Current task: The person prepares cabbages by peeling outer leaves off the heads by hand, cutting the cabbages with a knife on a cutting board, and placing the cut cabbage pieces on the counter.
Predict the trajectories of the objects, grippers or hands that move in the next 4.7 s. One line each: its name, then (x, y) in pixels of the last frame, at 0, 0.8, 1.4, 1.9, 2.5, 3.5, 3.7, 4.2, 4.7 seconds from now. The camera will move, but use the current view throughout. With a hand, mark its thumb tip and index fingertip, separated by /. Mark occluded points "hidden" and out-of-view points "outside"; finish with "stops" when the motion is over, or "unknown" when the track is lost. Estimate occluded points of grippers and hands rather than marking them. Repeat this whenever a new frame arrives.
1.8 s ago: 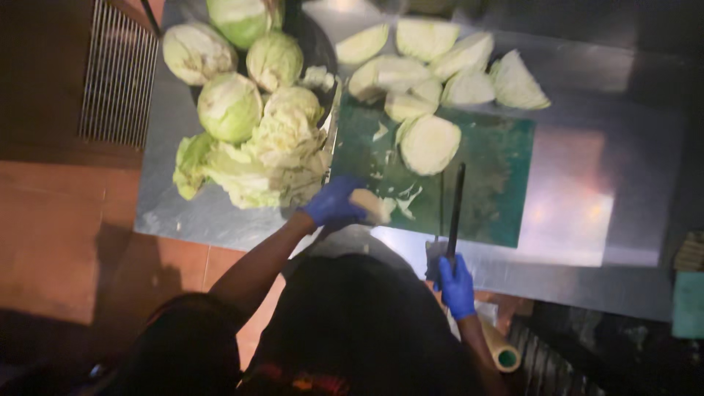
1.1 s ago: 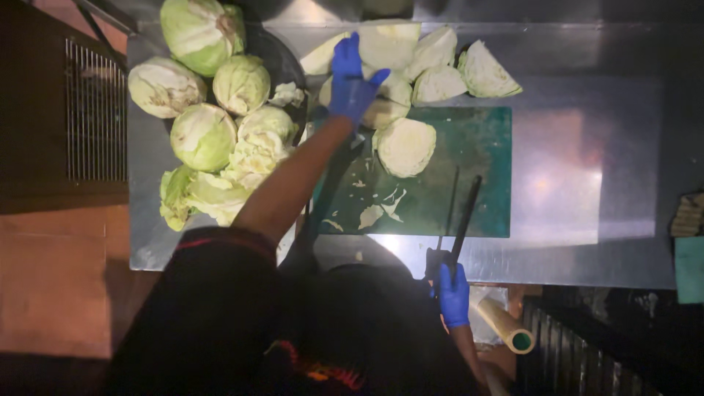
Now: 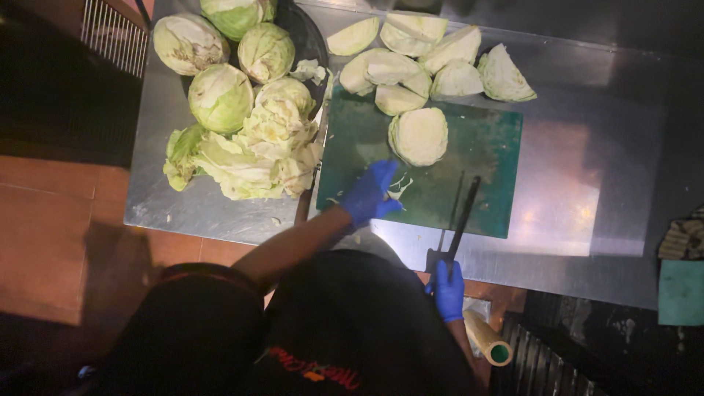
long dark-handled knife: (461, 225) (452, 212) (480, 202) (437, 178) (413, 181) (408, 183) (409, 179) (404, 183) (402, 188)
cut cabbage piece: (419, 136) (419, 136) (431, 152) (409, 182) stops
cabbage scraps: (394, 190) (316, 151) hidden hidden hidden hidden hidden hidden hidden
left hand: (397, 204)/(395, 164) (327, 156)/(324, 141) (421, 164)/(416, 132) (395, 199)/(398, 172) (388, 187)/(399, 175) (391, 197)/(405, 175) (389, 187)/(405, 174) (385, 201)/(400, 177) (398, 213)/(406, 173)
right hand: (440, 264)/(438, 268) (436, 251)/(432, 255) (457, 243)/(452, 246) (425, 223)/(428, 221) (409, 230)/(421, 219) (403, 232)/(416, 229) (402, 230)/(416, 230) (399, 232)/(411, 232) (397, 226)/(412, 226)

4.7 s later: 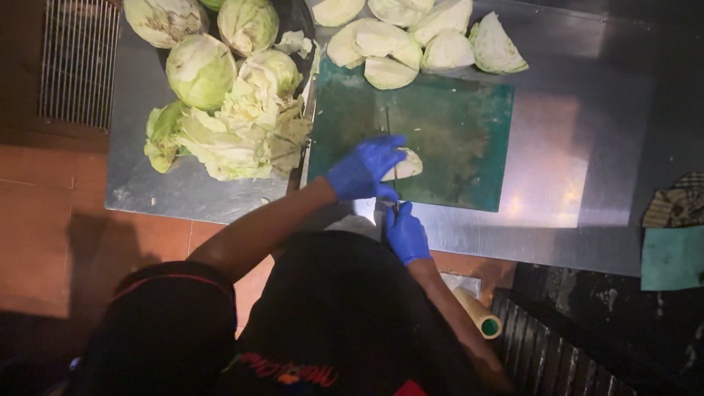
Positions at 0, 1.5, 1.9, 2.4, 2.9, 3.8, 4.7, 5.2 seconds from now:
long dark-handled knife: (394, 171) (405, 209) (427, 234) (452, 209) (440, 191) (466, 181) (474, 180) (495, 182)
cut cabbage piece: (398, 164) (393, 150) (398, 136) (398, 130) (398, 130) (398, 130) (411, 129) outside
cabbage wedge: hidden hidden (372, 148) (369, 157) (377, 165) outside (330, 5) (330, 5)
left hand: (390, 196)/(398, 155) (412, 143)/(415, 131) (388, 117)/(393, 107) (367, 154)/(353, 122) (376, 167)/(364, 144) (341, 12)/outside (414, 133)/(406, 120) outside
right hand: (389, 209)/(404, 208) (418, 263)/(422, 249) (423, 276)/(429, 273) (436, 253)/(439, 255) (428, 236)/(428, 238) (443, 219)/(439, 222) (452, 222)/(449, 225) (468, 212)/(459, 219)

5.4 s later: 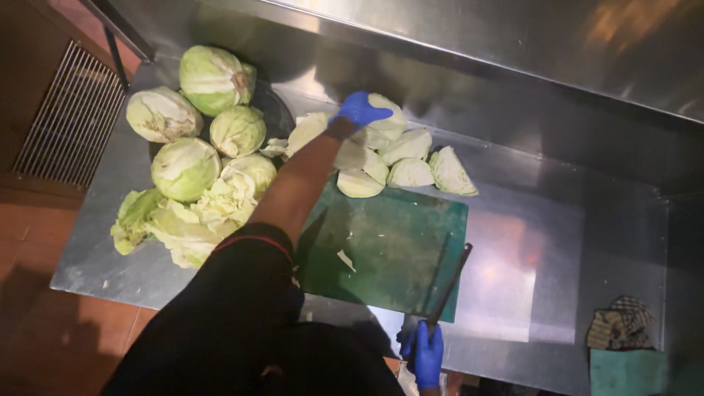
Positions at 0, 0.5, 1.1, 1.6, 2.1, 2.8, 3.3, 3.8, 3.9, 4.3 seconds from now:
long dark-handled knife: (449, 291) (443, 268) (389, 265) (311, 262) (332, 262) (345, 264) (371, 271) (388, 264) (376, 260) (359, 251)
cut cabbage piece: (383, 112) (362, 116) stops
whole cabbage head: (185, 168) (185, 168) (185, 168) (184, 157) (165, 156) (139, 150) (303, 246) (331, 236) stops
thin cabbage scrap: (345, 260) (315, 246) (270, 225) hidden hidden hidden hidden hidden hidden hidden
left hand: (390, 112)/(374, 95) (372, 264)/(384, 236) (262, 247)/(257, 225) (191, 174)/(159, 116) (177, 186)/(129, 136) (76, 156)/(114, 135) (297, 238)/(320, 216) (337, 253)/(347, 235) (344, 252)/(349, 231) (348, 249)/(351, 236)
right hand: (422, 326)/(417, 329) (418, 304)/(415, 306) (380, 308)/(392, 304) (307, 312)/(321, 299) (317, 316)/(334, 302) (330, 321)/(341, 307) (348, 321)/(345, 313) (360, 307)/(356, 299) (358, 305)/(362, 298) (348, 305)/(362, 300)

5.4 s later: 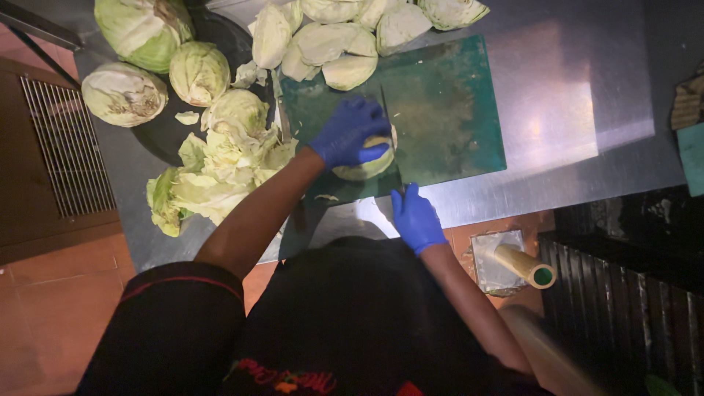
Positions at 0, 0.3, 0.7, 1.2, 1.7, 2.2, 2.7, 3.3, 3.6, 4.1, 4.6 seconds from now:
long dark-handled knife: (392, 143) (390, 136) (390, 137) (395, 147) (391, 137) (393, 189) (418, 187) (395, 69) (317, 21) (352, 112) (370, 99)
whole cabbage head: (363, 146) (363, 148) (359, 152) (358, 163) (355, 155) (350, 151) (326, 154) (320, 169) (318, 173) (334, 182) (327, 185)
cabbage stem-end slice: hidden hidden hidden hidden hidden (398, 138) (398, 138) (387, 123) (261, 74) (217, 88) (217, 88)
left hand: (383, 152)/(386, 136) (383, 152)/(385, 136) (384, 157)/(384, 136) (383, 162)/(379, 140) (388, 157)/(383, 138) (377, 143)/(374, 127) (320, 150)/(311, 130) (333, 187)/(288, 149) (326, 189)/(290, 155) (341, 202)/(325, 156) (330, 206)/(309, 163)
right hand: (395, 194)/(410, 189) (394, 191)/(407, 187) (391, 190)/(406, 186) (394, 194)/(411, 188) (391, 193)/(405, 186) (394, 221)/(407, 219) (412, 222)/(423, 218) (398, 130)/(412, 122) (314, 104)/(320, 64) (358, 172)/(362, 161) (357, 174)/(364, 163)

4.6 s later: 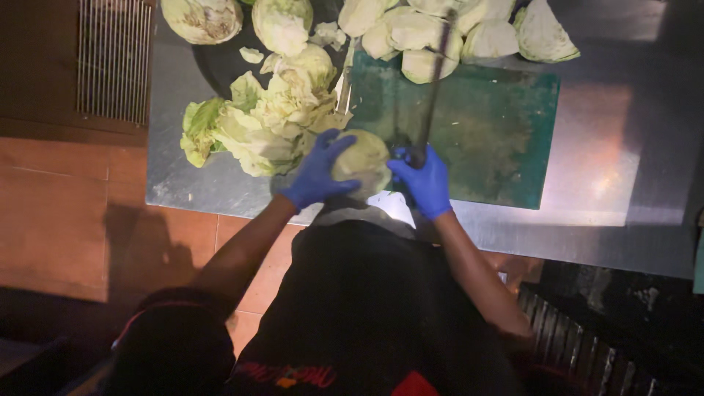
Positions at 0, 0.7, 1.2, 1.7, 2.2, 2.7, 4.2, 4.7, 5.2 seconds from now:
long dark-handled knife: (432, 93) (456, 113) (484, 118) (415, 130) (414, 101) (403, 151) (474, 108) (450, 164) (449, 160)
whole cabbage head: (360, 164) (361, 156) (359, 153) (363, 156) (365, 151) (364, 149) (398, 169) (400, 163) (394, 164)
small cabbage leaf: hidden (401, 156) (422, 162) (354, 40) stops
left hand: (356, 185)/(350, 137) (354, 176)/(351, 131) (343, 162)/(338, 126) (352, 165)/(344, 131) (349, 145)/(350, 139) (360, 140)/(356, 131) (390, 192)/(383, 142) (391, 191)/(379, 179) (384, 174)/(401, 148)
right hand: (393, 163)/(402, 154) (416, 163)/(418, 156) (429, 166)/(432, 162) (384, 159)/(398, 148) (387, 155)/(400, 152) (379, 157)/(394, 135) (433, 144)/(434, 146) (439, 163)/(440, 170) (418, 167)/(429, 157)

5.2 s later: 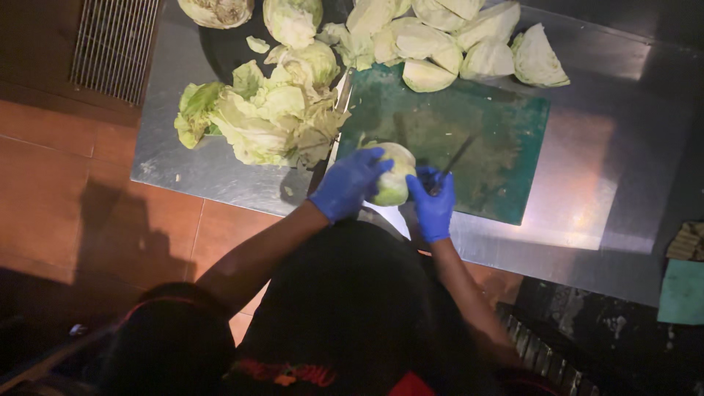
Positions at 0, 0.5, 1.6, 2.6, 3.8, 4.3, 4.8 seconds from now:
long dark-handled knife: (440, 176) (451, 116) (496, 85) (448, 169) (479, 117) (486, 116) (457, 135)
whole cabbage head: (386, 174) (403, 152) (412, 121) (397, 171) (393, 169) (395, 162) (401, 150)
left hand: (375, 183)/(394, 159) (392, 145)/(398, 141) (374, 104)/(350, 54) (400, 186)/(419, 168) (404, 192)/(409, 188) (404, 164)/(409, 160) (395, 149)/(398, 139)
right hand: (410, 179)/(422, 171) (414, 149)/(430, 141) (448, 125)/(438, 134) (433, 164)/(436, 167) (440, 142)/(428, 138) (430, 146)/(424, 138) (421, 145)/(431, 139)

